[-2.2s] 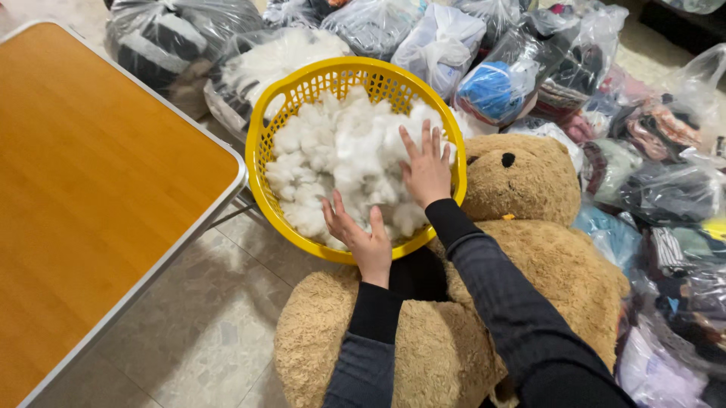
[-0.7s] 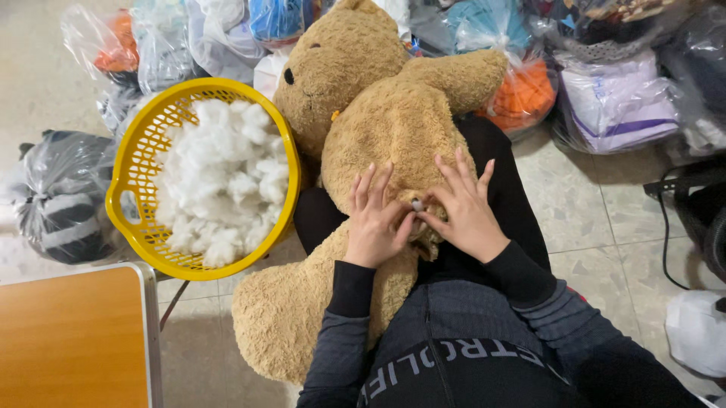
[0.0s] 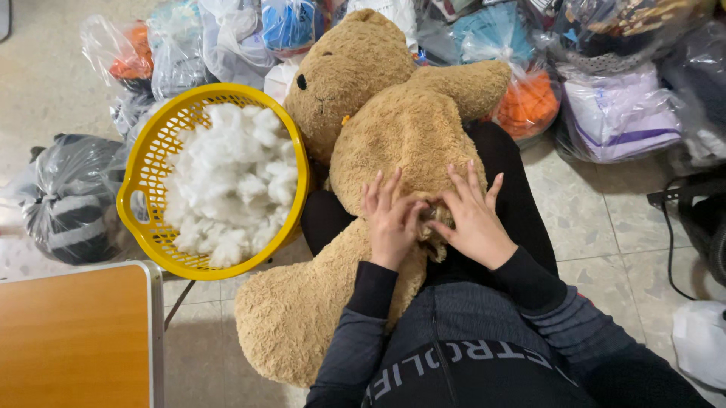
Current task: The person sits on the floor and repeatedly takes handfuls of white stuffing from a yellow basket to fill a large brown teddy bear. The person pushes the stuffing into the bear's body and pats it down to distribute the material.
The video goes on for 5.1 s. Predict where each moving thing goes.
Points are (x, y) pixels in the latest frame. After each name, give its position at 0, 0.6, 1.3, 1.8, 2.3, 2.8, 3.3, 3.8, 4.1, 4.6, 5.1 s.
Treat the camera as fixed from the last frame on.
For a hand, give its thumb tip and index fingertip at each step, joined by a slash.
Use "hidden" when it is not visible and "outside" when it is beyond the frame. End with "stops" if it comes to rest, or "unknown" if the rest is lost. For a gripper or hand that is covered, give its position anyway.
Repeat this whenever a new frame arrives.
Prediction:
small wad of white stuffing: (402, 205) (386, 200) (390, 203) (413, 203) (399, 203) (392, 199) (396, 199) (397, 201) (401, 201) (421, 207) hidden
left hand: (421, 202)/(418, 200) (386, 196)/(388, 193) (382, 196)/(383, 190) (401, 204)/(401, 192) (389, 200)/(391, 191) (379, 196)/(381, 188) (383, 196)/(386, 187) (385, 197)/(389, 188) (391, 198)/(393, 190) (422, 210)/(424, 186) (399, 204)/(406, 185)
right hand: (431, 224)/(438, 199) (428, 216)/(436, 207) (437, 209)/(439, 210) (442, 198)/(436, 201) (426, 209)/(436, 197) (423, 205)/(425, 201) (420, 208)/(423, 202) (448, 200)/(447, 198) (469, 188)/(464, 188) (436, 191)/(436, 189) (434, 216)/(444, 211)

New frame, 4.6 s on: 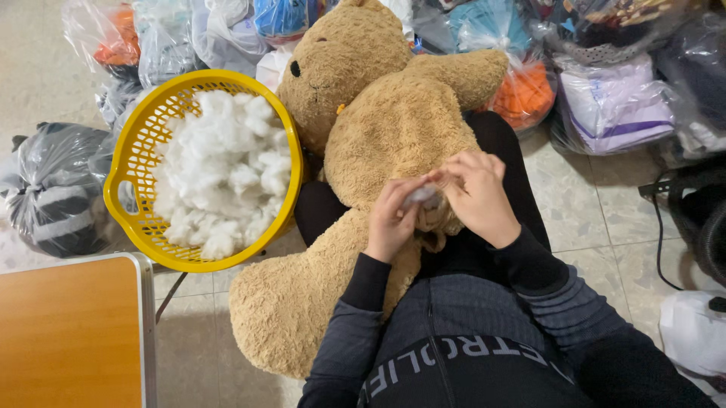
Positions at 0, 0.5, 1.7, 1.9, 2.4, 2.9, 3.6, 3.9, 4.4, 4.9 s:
small wad of white stuffing: (419, 197) hidden hidden hidden hidden hidden (431, 194) (410, 182) (354, 179) hidden
left hand: (419, 201)/(422, 176) (396, 194)/(404, 174) (422, 193)/(420, 197) (424, 197)/(421, 202) (421, 202)/(419, 202) (420, 196)/(417, 192) (419, 198)/(418, 194) (392, 189)/(394, 176) (340, 199)/(338, 175) (238, 222)/(184, 224)
right hand: (435, 182)/(434, 180) (431, 207)/(442, 202) (443, 200)/(445, 194) (441, 200)/(439, 187) (438, 201)/(442, 202) (426, 196)/(435, 187) (445, 187)/(445, 188) (438, 187)/(431, 174) (381, 198)/(374, 183) (258, 212)/(234, 174)

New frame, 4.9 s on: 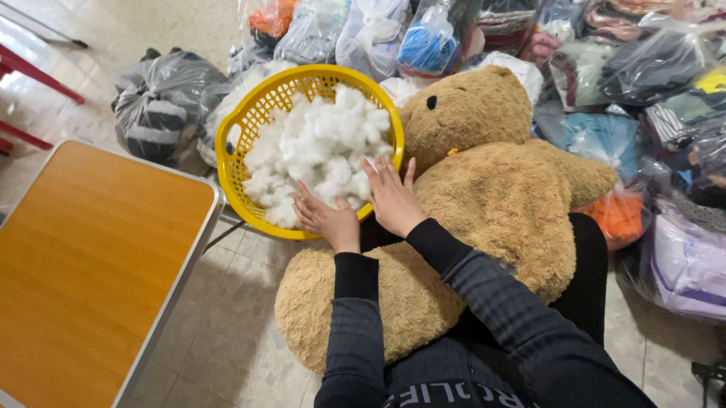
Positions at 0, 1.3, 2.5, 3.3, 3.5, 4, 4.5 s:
large brown teddy bear: (482, 215) (487, 207) (484, 198) (484, 192) (485, 195) (489, 193) (492, 196)
fluffy clump of white stuffing: hidden hidden hidden (526, 255) (528, 255) (534, 250) (533, 241)
left hand: (342, 201)/(304, 182) (396, 195)/(363, 167) (516, 273)/(515, 259) (518, 263)/(518, 244) (517, 268)/(517, 246) (515, 251)/(514, 251) (520, 232)/(509, 235)
right hand: (367, 199)/(366, 159) (500, 256)/(506, 249) (521, 267)/(530, 255) (523, 265)/(537, 265) (528, 261)/(538, 263) (537, 254)/(539, 253) (551, 235)/(553, 227)

